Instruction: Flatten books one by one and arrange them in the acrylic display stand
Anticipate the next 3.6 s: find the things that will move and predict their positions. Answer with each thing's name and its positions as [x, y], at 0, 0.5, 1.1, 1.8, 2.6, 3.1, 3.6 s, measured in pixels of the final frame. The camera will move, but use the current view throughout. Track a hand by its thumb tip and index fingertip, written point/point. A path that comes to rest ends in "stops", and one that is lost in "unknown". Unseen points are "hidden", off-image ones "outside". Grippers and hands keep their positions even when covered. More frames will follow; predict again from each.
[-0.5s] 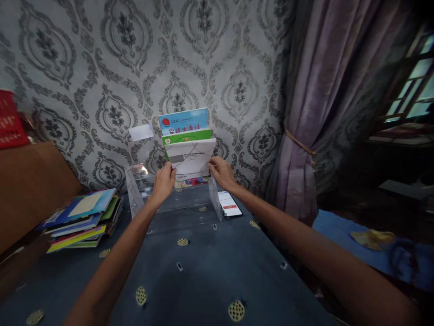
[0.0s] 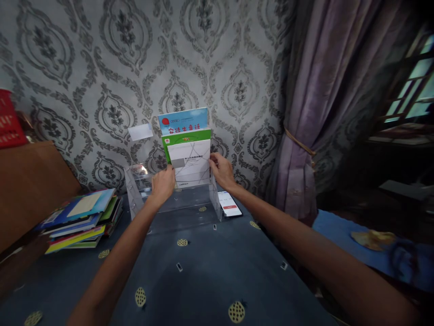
blue picture book with fish cover: [81, 207] [81, 207] [81, 207] [81, 207] [78, 208] [81, 208] [75, 220]
left hand: [174, 171]/[172, 172] [173, 170]/[170, 171] [173, 170]/[170, 171] [174, 181]/[172, 181] [104, 214]/[98, 197] [98, 214]/[94, 205] [89, 235]/[89, 221]
right hand: [209, 161]/[206, 159] [210, 161]/[209, 161] [211, 162]/[212, 164] [207, 173]/[207, 174] [198, 247]/[195, 247] [198, 247]/[194, 250] [198, 248]/[194, 251]

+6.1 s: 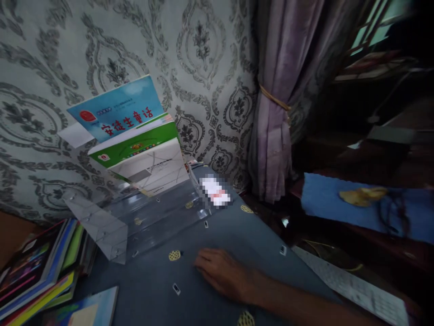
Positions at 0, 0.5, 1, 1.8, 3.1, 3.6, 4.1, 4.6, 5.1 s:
blue picture book with fish cover: outside outside outside outside [230, 303] stops
right hand: [199, 267]/[194, 272] [193, 260]/[187, 262] [196, 240]/[193, 243] [198, 263]/[194, 263] [201, 294]/[197, 290] [186, 305]/[178, 292] [191, 301]/[178, 272] [225, 266]/[213, 242] [232, 254]/[220, 234]

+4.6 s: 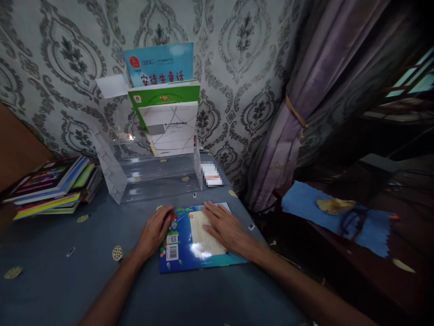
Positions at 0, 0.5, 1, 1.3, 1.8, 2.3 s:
right hand: [203, 226]/[199, 209] [212, 220]/[207, 205] [168, 272]/[161, 255] [173, 299]/[161, 274] [206, 287]/[191, 259] [216, 263]/[206, 239]

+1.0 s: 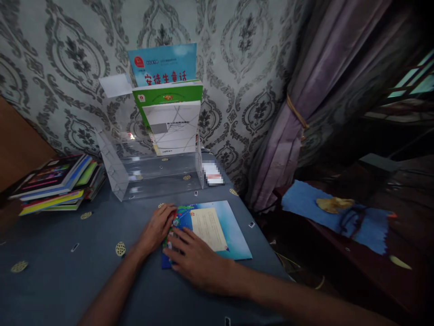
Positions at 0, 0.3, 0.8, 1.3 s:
right hand: [170, 267]/[163, 251] [175, 293]/[163, 269] [207, 282]/[193, 254] [217, 259]/[207, 236]

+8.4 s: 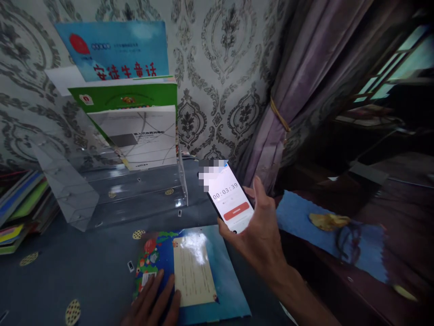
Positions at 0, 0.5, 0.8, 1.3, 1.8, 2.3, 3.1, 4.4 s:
blue picture book with fish cover: [189, 273] [189, 273] [189, 273] [189, 273] [186, 266] [159, 286] [174, 295] [174, 295]
smartphone with lit screen: [227, 198] [220, 199] [208, 184] [192, 178] [195, 182] stops
left hand: [171, 312]/[176, 293] [184, 323]/[179, 294] [181, 324]/[178, 294] [171, 310]/[177, 292] [168, 316]/[174, 294] [108, 320]/[119, 317] [135, 273]/[131, 294] [148, 244]/[151, 230]
right hand: [224, 211]/[256, 176] [217, 212]/[240, 179] [206, 196]/[219, 170] [189, 189]/[200, 166] [198, 196]/[197, 195] [229, 219]/[200, 245] [200, 241]/[198, 237] [183, 225]/[178, 213]

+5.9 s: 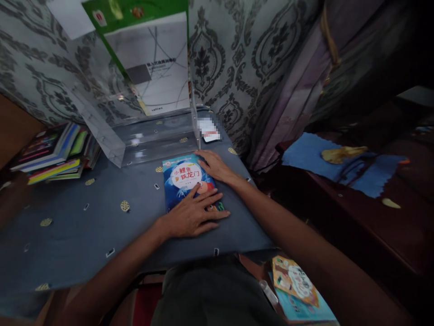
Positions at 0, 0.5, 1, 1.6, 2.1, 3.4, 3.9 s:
blue picture book with fish cover: [191, 187] [191, 187] [191, 187] [191, 187] [179, 192] [165, 195] [161, 197]
left hand: [216, 225]/[229, 215] [216, 223]/[228, 214] [202, 201]/[210, 191] [180, 190]/[179, 178] [168, 186]/[169, 176] [189, 168]/[181, 170] [178, 167]/[180, 173]
right hand: [198, 161]/[192, 154] [200, 162]/[192, 155] [201, 175]/[197, 166] [201, 188]/[198, 176] [189, 194]/[183, 182] [183, 170]/[181, 162] [184, 169]/[179, 161]

